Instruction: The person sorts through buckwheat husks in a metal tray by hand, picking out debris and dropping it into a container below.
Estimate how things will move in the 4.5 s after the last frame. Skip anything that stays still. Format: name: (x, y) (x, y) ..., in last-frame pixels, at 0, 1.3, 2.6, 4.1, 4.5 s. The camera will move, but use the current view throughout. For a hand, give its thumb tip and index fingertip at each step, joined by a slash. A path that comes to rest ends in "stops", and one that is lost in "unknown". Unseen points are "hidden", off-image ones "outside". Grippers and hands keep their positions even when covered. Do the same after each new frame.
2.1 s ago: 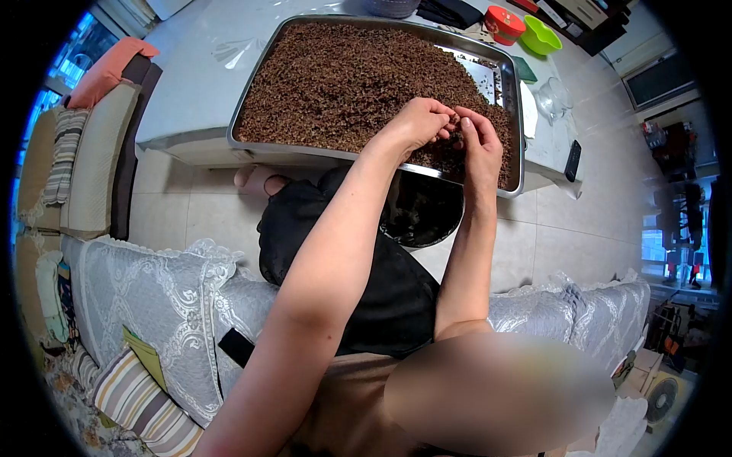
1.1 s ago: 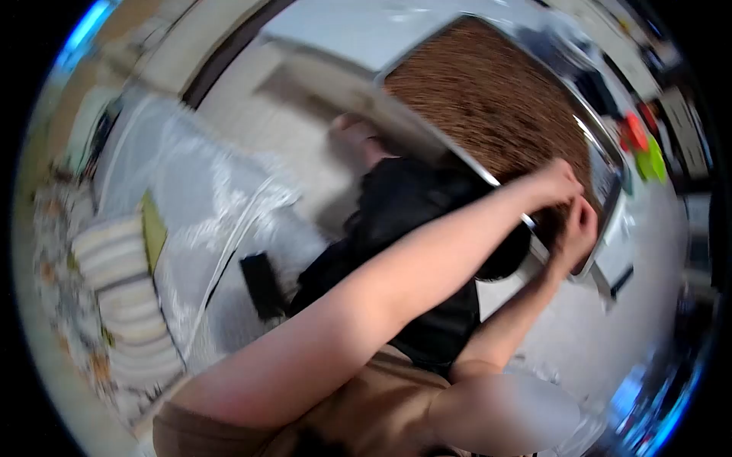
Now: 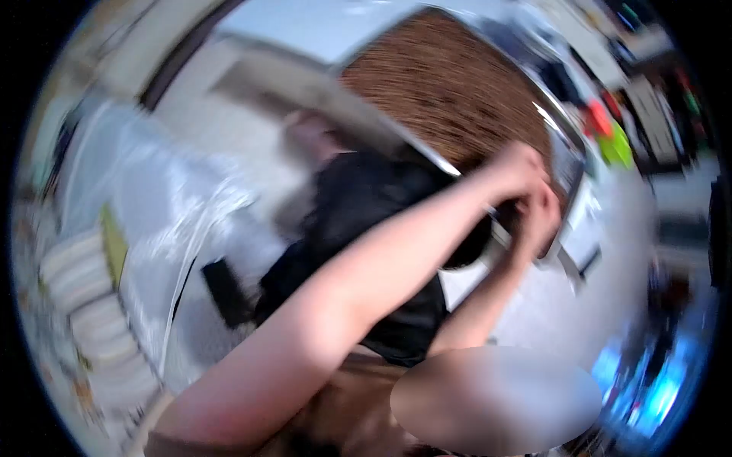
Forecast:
small brown husk cluster with stem: (541, 183) (546, 197) (545, 188) (541, 178) (556, 194)
left hand: (543, 185)/(537, 181) (531, 141)/(541, 153) (537, 167)/(534, 172) (541, 176)/(539, 179) (537, 167)/(538, 172)
right hand: (536, 182)/(534, 181) (553, 202)/(551, 202) (549, 191)/(548, 193) (547, 181)/(543, 179) (564, 199)/(557, 193)

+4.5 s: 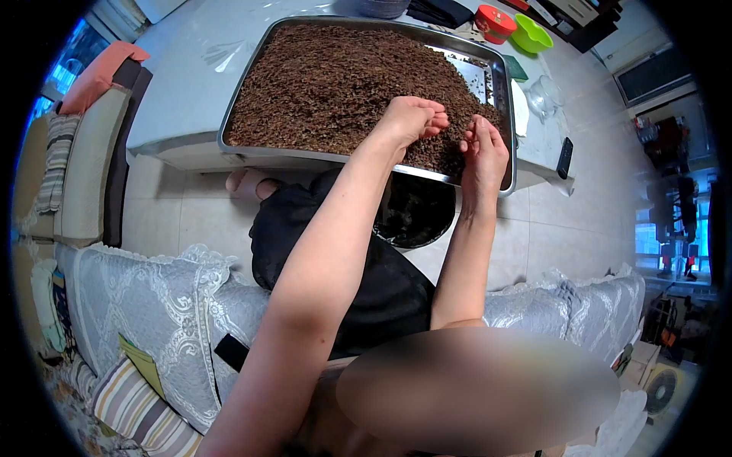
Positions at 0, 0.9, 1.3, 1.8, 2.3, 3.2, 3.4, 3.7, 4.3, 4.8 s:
small brown husk cluster with stem: (474, 119) (452, 171) (440, 183) hidden hidden hidden hidden hidden hidden hidden
left hand: (436, 107)/(442, 110) (402, 75)/(403, 77) (411, 126)/(404, 125) (395, 132)/(394, 127) (413, 111)/(404, 112) (439, 109)/(440, 109) (442, 109)/(442, 104) (442, 111)/(442, 103) (439, 106)/(440, 96) (443, 116)/(448, 109)
right hand: (484, 119)/(474, 117) (462, 175)/(453, 164) (448, 189)/(446, 183) (447, 141)/(452, 139) (456, 146)/(459, 143) (450, 122)/(453, 115) stops

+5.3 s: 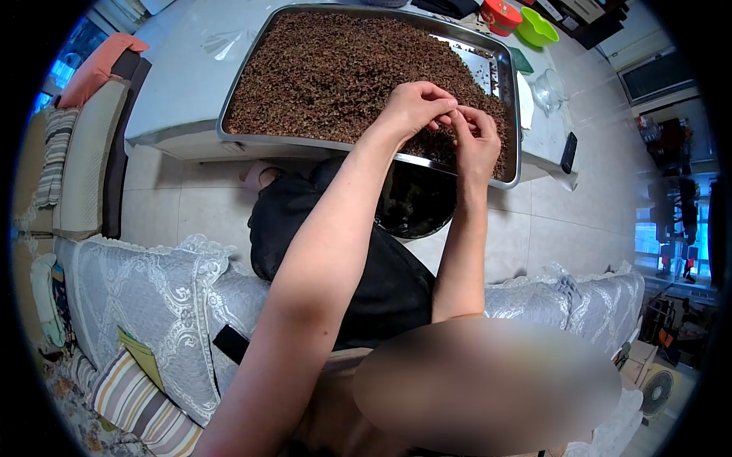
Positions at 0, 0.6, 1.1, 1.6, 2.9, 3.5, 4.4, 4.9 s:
small brown husk cluster with stem: (455, 107) (461, 106) (467, 113) (469, 121) (458, 112) (460, 112) (459, 173) hidden
left hand: (455, 103)/(454, 103) (458, 102)/(457, 107) (459, 111)/(459, 115) (424, 80)/(448, 86) (456, 108)/(454, 113) (455, 107)/(452, 119) (431, 92)/(440, 87) (417, 110)/(420, 108)
right hand: (455, 112)/(459, 110) (469, 109)/(465, 103) (480, 109)/(471, 104) (478, 126)/(474, 120) (459, 115)/(462, 115) (463, 114)/(461, 114) (468, 176)/(468, 175) (438, 123)/(454, 116)

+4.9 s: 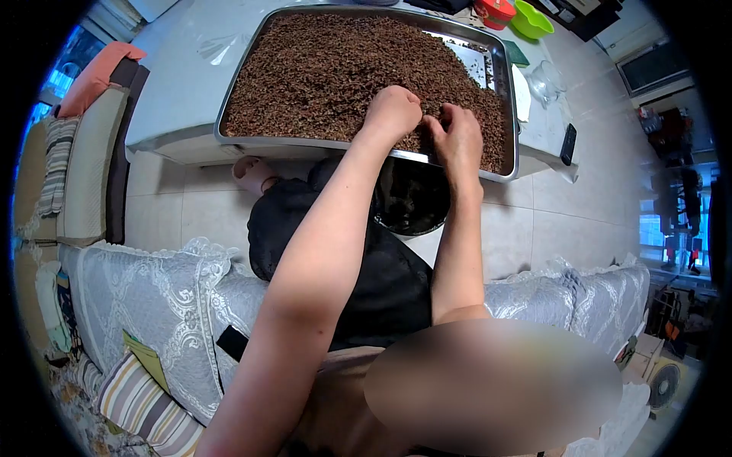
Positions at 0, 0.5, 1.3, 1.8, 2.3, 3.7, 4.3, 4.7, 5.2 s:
small brown husk cluster with stem: hidden (450, 102) (439, 92) (447, 98) (445, 93) (452, 102) (447, 102) (447, 100) (450, 97)
left hand: (411, 106)/(414, 104) (445, 99)/(443, 96) (428, 86)/(434, 86) (441, 96)/(451, 93) (434, 89)/(436, 86) (449, 92)/(450, 96) (450, 96)/(443, 98) stops
right hand: (433, 118)/(448, 110) (449, 109)/(456, 94) (449, 102)/(450, 94) (452, 106)/(461, 99) (450, 103)/(458, 94) (462, 102)/(452, 103) (451, 103)/(451, 99) (451, 104)/(451, 102) (457, 101)/(454, 95)

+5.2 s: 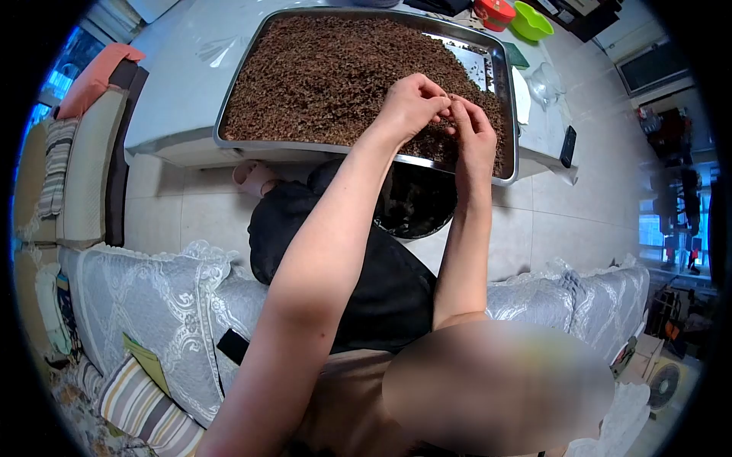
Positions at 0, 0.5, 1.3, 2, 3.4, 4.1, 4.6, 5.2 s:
small brown husk cluster with stem: (451, 101) (461, 107) (455, 103) (448, 105) (473, 110) (484, 131) hidden hidden
left hand: (449, 101)/(443, 98) (449, 99)/(444, 97) (444, 101)/(446, 104) (444, 102)/(445, 115) (443, 93)/(437, 101) (398, 70)/(424, 77) (415, 65)/(435, 79) (440, 98)/(436, 94)
right hand: (458, 105)/(455, 99) (476, 105)/(468, 105) (471, 105)/(470, 97) (451, 110)/(454, 105) (485, 106)/(477, 107) (493, 136)/(484, 131) (468, 133)/(463, 125) (457, 114)/(460, 107)

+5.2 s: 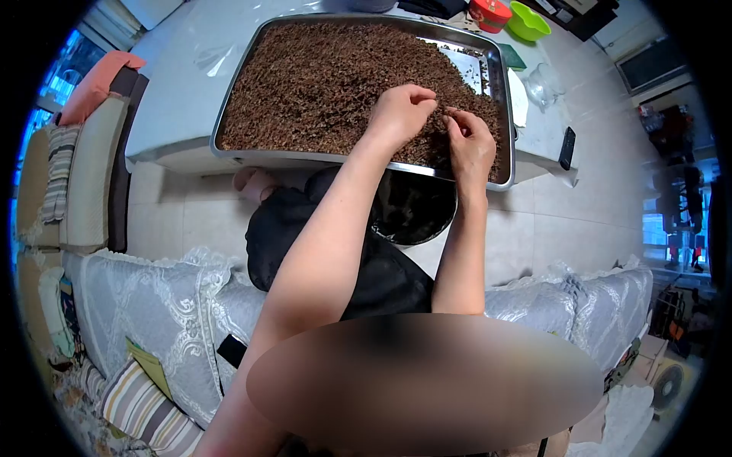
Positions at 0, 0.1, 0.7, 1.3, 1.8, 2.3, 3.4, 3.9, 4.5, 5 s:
small brown husk cluster with stem: (445, 111) (449, 109) (438, 108) (442, 110) (436, 107) (449, 113) (452, 107) (443, 106) (450, 112) (466, 116)
left hand: (432, 104)/(429, 99) (445, 115)/(444, 107) (434, 97)/(434, 101) (438, 106)/(433, 117) (437, 104)/(433, 119) (441, 100)/(442, 109) (446, 108)/(449, 110) (440, 105)/(441, 108) (441, 112)/(441, 107) (425, 104)/(429, 103)
right hand: (450, 119)/(453, 112) (451, 117)/(454, 109) (441, 113)/(447, 109) (444, 114)/(442, 115) (440, 115)/(442, 115) (464, 112)/(456, 110) (466, 105)/(461, 99) (450, 110)/(449, 109) (452, 111)/(454, 112) (473, 116)/(468, 116)

